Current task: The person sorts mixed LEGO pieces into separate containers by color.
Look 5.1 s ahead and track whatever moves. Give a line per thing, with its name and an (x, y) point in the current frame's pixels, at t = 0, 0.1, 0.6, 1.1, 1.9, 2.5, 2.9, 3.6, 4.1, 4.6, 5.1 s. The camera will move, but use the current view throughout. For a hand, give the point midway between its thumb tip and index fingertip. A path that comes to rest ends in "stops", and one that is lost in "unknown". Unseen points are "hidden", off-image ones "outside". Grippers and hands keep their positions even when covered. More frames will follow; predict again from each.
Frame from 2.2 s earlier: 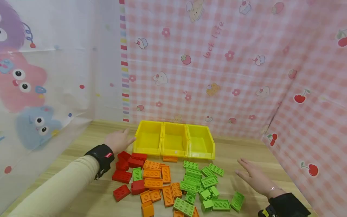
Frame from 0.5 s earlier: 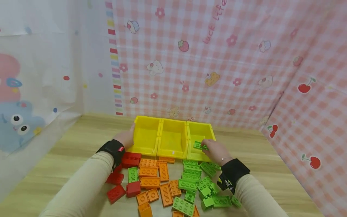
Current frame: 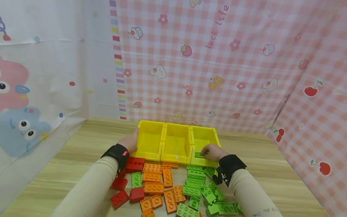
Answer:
green LEGO plate: hidden hidden hidden hidden hidden (202, 172) (200, 158) (200, 146) (199, 153) stops
right hand: (201, 155) (200, 155) (198, 156) (197, 155) (196, 173) (197, 170) (201, 154) (200, 141) (197, 146) stops

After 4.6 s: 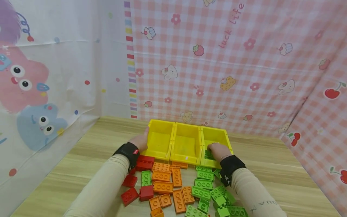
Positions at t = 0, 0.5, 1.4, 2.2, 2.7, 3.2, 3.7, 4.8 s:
green LEGO plate: (217, 174) (217, 174) (217, 174) (222, 174) (221, 174) (223, 175) (219, 157) (209, 150)
right hand: (207, 149) (207, 149) (219, 162) (220, 175) (219, 175) (219, 173) (218, 155) (206, 146)

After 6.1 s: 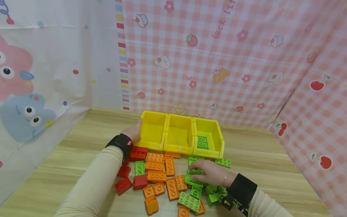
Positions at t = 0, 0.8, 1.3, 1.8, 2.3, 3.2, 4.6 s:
green LEGO plate: (192, 180) (192, 178) (197, 161) (203, 135) (200, 135) hidden (202, 134)
right hand: (188, 171) (185, 176) (190, 160) (201, 135) (196, 132) (193, 134) unknown

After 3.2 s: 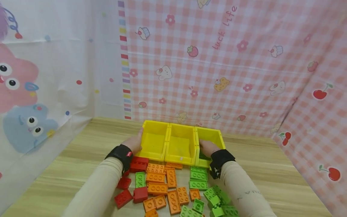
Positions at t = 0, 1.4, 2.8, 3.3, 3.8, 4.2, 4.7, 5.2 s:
green LEGO plate: (190, 213) hidden (214, 152) (212, 153) (212, 154) stops

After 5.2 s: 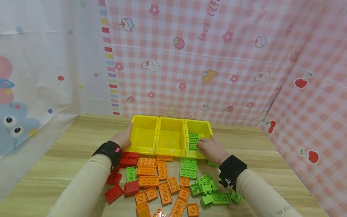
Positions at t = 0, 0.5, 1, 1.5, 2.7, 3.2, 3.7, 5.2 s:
green LEGO plate: (188, 174) (186, 173) (187, 173) (188, 173) (199, 143) (199, 136) hidden (200, 137)
right hand: (196, 149) (187, 173) (187, 175) (187, 175) (198, 145) (199, 138) (197, 136) (199, 148)

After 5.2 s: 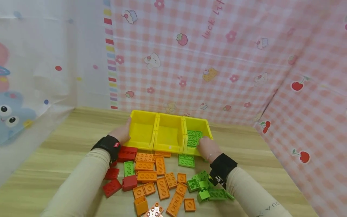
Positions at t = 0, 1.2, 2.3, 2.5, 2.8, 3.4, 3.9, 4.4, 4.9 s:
green LEGO plate: (187, 162) (184, 164) (193, 143) stops
right hand: (198, 146) (187, 164) (193, 143) (192, 144) (192, 145) (195, 152) (201, 170) (200, 173) (197, 173)

